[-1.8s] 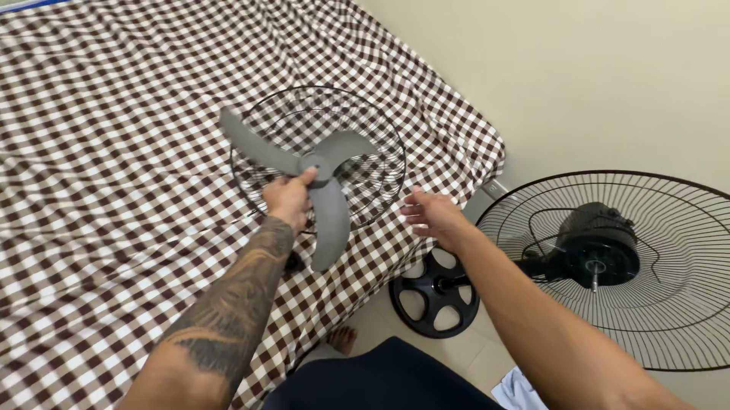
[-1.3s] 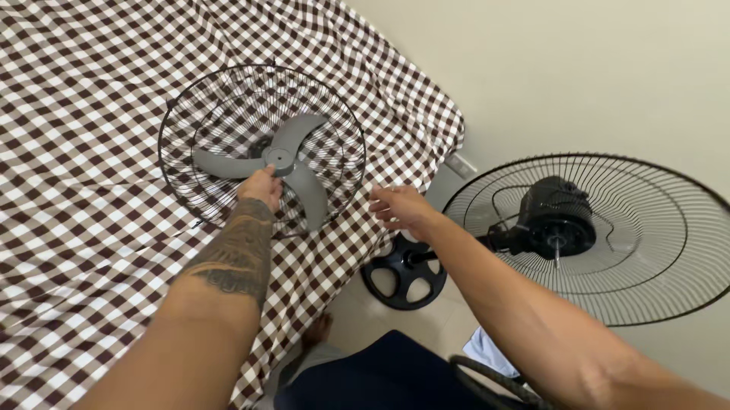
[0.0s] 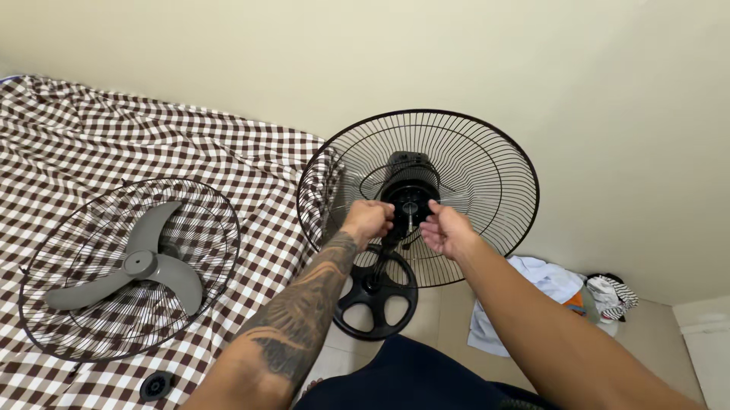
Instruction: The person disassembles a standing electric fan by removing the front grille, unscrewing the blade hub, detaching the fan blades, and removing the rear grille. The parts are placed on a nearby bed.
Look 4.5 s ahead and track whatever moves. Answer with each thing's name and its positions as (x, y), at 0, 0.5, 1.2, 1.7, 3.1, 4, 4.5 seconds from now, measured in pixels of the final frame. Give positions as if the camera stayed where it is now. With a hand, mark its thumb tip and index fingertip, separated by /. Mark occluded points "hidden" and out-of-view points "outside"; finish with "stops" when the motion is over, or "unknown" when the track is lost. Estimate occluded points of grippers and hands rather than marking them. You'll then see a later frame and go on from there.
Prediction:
left hand: (390, 207)/(391, 208) (395, 213)/(400, 217) (408, 197)/(405, 219) (408, 203)/(406, 214) (403, 209)/(410, 221) (384, 198)/(395, 219) (387, 202)/(400, 223)
right hand: (429, 201)/(426, 217) (416, 196)/(423, 220) (419, 200)/(422, 223) (416, 200)/(422, 212) (422, 196)/(432, 209) (461, 217)/(437, 220) (460, 221)/(438, 223)

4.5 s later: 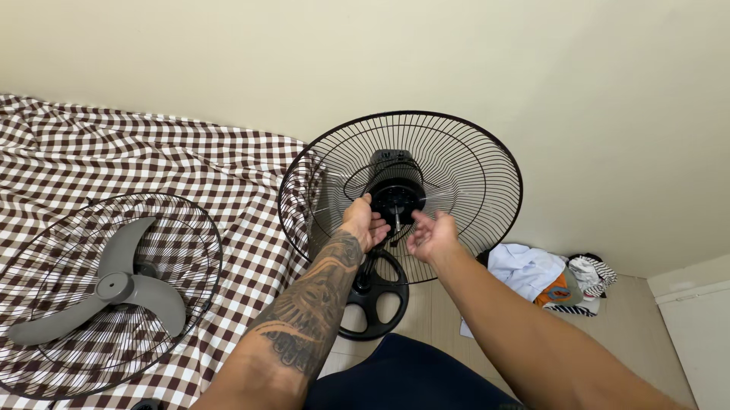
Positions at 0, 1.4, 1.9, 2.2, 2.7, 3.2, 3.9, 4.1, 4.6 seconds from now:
black wire rear grille with open center ring: (399, 198) (399, 198) (399, 198) (399, 198) (399, 198) (399, 198) (399, 198) (390, 178) (397, 183)
black lobed grille lock nut: (396, 208) (373, 234) (296, 262) (257, 279) (237, 288) (173, 326) (172, 351) stops
left hand: (368, 194)/(383, 214) (370, 222)/(379, 233) (294, 264)/(307, 262) (269, 290)/(267, 280) (249, 297)/(249, 292) (195, 327)/(190, 342) (300, 182)/(286, 185) (305, 161)/(282, 157) (297, 181)/(296, 183)
right hand: (441, 207)/(419, 211) (393, 221)/(389, 229) (322, 242)/(318, 249) (280, 264)/(273, 264) (267, 268)/(268, 263) (281, 265)/(285, 263) (442, 204)/(446, 205) (493, 187)/(516, 182) (492, 196)/(489, 195)

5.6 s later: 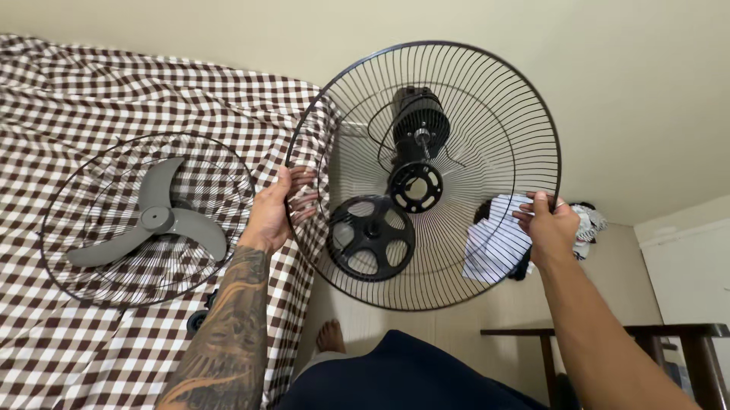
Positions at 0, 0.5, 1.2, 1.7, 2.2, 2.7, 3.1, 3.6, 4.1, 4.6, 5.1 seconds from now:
black wire rear grille with open center ring: (419, 182) (404, 193) (406, 185) (370, 256) (331, 248) (255, 220) (176, 197) (129, 194) (112, 225) stops
left hand: (281, 168)/(309, 173) (245, 175)/(296, 192) (253, 202)/(280, 207) (243, 256)/(261, 249) (188, 248)/(200, 226) (136, 256)/(148, 244) (116, 274)/(125, 272) (115, 274)/(114, 274) (139, 242)/(123, 254) (354, 156)/(344, 154) (368, 133)/(359, 130)
right hand: (540, 194)/(531, 197) (543, 179)/(516, 193) (547, 185)/(521, 190) (478, 231)/(450, 221) (437, 206)/(416, 205) (344, 118)/(341, 150) (271, 146)/(276, 158) (289, 170)/(296, 181) (334, 185)/(338, 196) (420, 149)/(419, 149) (418, 138)/(423, 123)

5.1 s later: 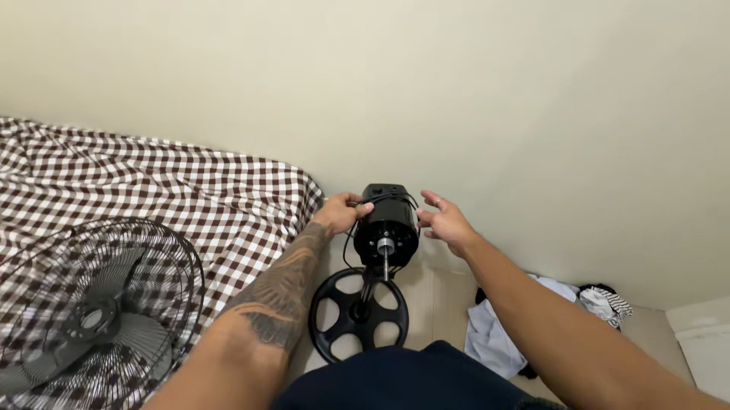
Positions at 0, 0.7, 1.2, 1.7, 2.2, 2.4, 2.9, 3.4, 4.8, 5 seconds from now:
black power cord: (376, 199) (431, 202) (431, 224) (419, 214) (425, 217) (425, 253) (345, 211) stops
left hand: (370, 207)/(359, 203) (378, 212)/(378, 205) (348, 234)/(342, 227) (335, 248)/(333, 244) (331, 264)/(330, 262) (331, 270)/(330, 270) (322, 288)/(325, 294) (235, 296)/(267, 303) outside outside
right hand: (419, 213)/(422, 198) (464, 207)/(463, 208) (445, 236)/(443, 238) (415, 242)/(422, 230) (433, 244)/(434, 251) (440, 289)/(437, 289) (412, 291)/(410, 291) (453, 291)/(435, 303) (248, 258)/(248, 276) (239, 254)/(242, 271)

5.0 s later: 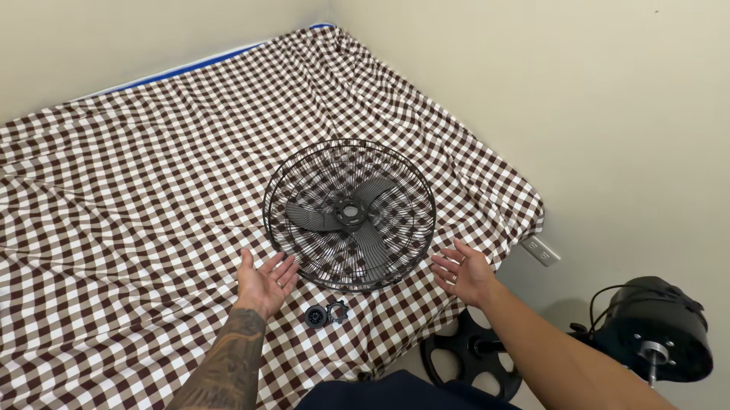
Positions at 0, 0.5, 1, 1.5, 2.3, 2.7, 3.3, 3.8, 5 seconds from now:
black wire rear grille with open center ring: (350, 212) (360, 217) (376, 192) (496, 205) (656, 366) (656, 340) (658, 327) (655, 331) (672, 333)
left hand: (243, 250)/(282, 257) (286, 252)/(291, 259) (300, 247)/(296, 233) (365, 208)/(386, 190) (490, 219)/(491, 237) (494, 216)/(513, 232) (477, 239)/(502, 252) (486, 237)/(503, 245) (522, 210)/(546, 230)
right hand: (457, 241)/(442, 252) (438, 252)/(439, 257) (452, 244)/(444, 240) outside outside outside outside outside outside

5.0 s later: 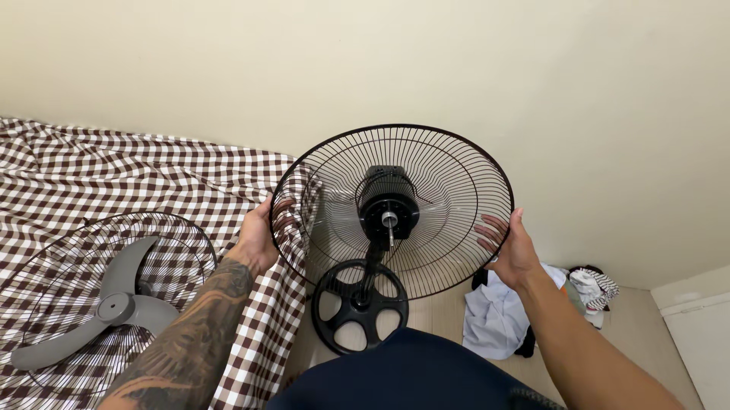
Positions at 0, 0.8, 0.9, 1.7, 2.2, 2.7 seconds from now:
left hand: (270, 197)/(294, 200) (272, 191)/(297, 195) (271, 194)/(297, 200) (268, 200)/(295, 203) (262, 203)/(278, 212) (266, 199)/(296, 205)

